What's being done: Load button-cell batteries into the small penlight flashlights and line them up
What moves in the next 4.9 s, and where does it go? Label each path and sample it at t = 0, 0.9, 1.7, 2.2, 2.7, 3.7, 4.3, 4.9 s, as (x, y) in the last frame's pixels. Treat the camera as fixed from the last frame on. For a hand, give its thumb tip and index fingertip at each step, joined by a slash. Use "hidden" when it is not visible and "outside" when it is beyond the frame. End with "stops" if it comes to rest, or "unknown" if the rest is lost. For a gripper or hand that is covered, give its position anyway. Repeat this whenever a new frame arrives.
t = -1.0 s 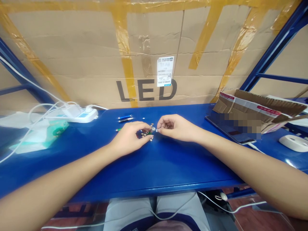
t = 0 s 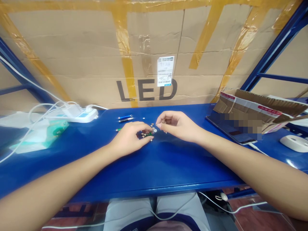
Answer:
penlight end cap with clip: hidden (166, 123) (158, 126) (157, 124) (157, 127) (159, 132) (158, 136) (155, 132)
left hand: (152, 137)/(153, 133) (155, 137)/(155, 132) (153, 136)/(155, 132) (154, 134)/(154, 130) (155, 135)/(155, 131) (158, 133)/(158, 142) (158, 139)/(157, 142) (154, 135)/(155, 136)
right hand: (157, 127)/(158, 126) (168, 126)/(167, 124) (157, 128)/(159, 126) (157, 119)/(157, 123) (159, 123)/(156, 122) (160, 133)/(163, 137) (154, 137)/(164, 140) (153, 129)/(161, 136)

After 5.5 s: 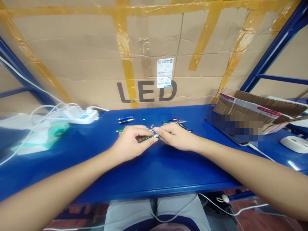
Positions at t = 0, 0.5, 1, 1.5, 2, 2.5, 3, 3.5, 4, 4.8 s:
green penlight barrel: (147, 137) (145, 139) (147, 146) (147, 142) (147, 138) (147, 139) (146, 138) (144, 137) (124, 123) (123, 121)
penlight end cap with clip: (156, 134) (156, 135) (156, 134) (156, 133) (157, 133) (156, 135) (156, 134) (155, 132) (130, 121) (129, 119)
left hand: (157, 138)/(158, 140) (155, 137)/(157, 137) (160, 140)/(160, 147) (155, 141)/(156, 140) (156, 136)/(156, 136) (157, 138)/(158, 139) (153, 140)/(151, 144) (155, 135)/(156, 135) (128, 124)/(128, 122) (123, 122)/(126, 121)
right hand: (152, 128)/(166, 140) (151, 125)/(169, 137) (157, 137)/(164, 146) (150, 129)/(166, 141) (152, 123)/(168, 137) (152, 132)/(165, 140) (150, 132)/(167, 140) (154, 122)/(163, 136) (160, 127)/(163, 130) (160, 133)/(150, 128)

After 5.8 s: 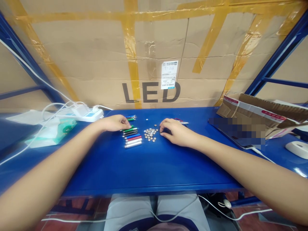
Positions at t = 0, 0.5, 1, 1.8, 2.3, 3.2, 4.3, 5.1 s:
green penlight barrel: (128, 128) (150, 126) (152, 131) (151, 129) (150, 130) (148, 131) (150, 128) (149, 124)
silver button-cell battery: (160, 132) (159, 124) (159, 132) (156, 127) (156, 128) hidden hidden hidden
left hand: (130, 128)/(130, 129) (154, 128)/(155, 124) (160, 137)/(159, 133) (158, 133)/(154, 129) (158, 134)/(155, 131) (160, 138)/(157, 133) (155, 131)/(153, 128) (152, 122)/(148, 119)
right hand: (162, 133)/(161, 133) (160, 122)/(160, 122) (161, 120)/(160, 118) (158, 125)/(156, 121) (160, 119)/(156, 123) (156, 134)/(154, 131) (162, 133)/(158, 131) (159, 129)/(156, 131)

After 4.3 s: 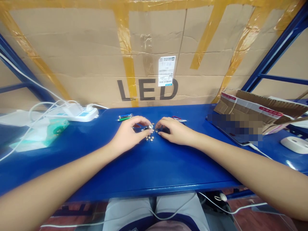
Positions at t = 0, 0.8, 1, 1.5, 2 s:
silver button-cell battery: (156, 132) (155, 129) (154, 124) (152, 125) (153, 128)
left hand: (153, 130)/(151, 127) (150, 121)/(146, 118) (151, 124)/(147, 121) (154, 130)/(151, 126) (155, 133)/(153, 129)
right hand: (160, 132)/(156, 130) (157, 129)/(154, 130) (157, 126)/(155, 126) (156, 125)/(153, 121) (153, 135)/(149, 124)

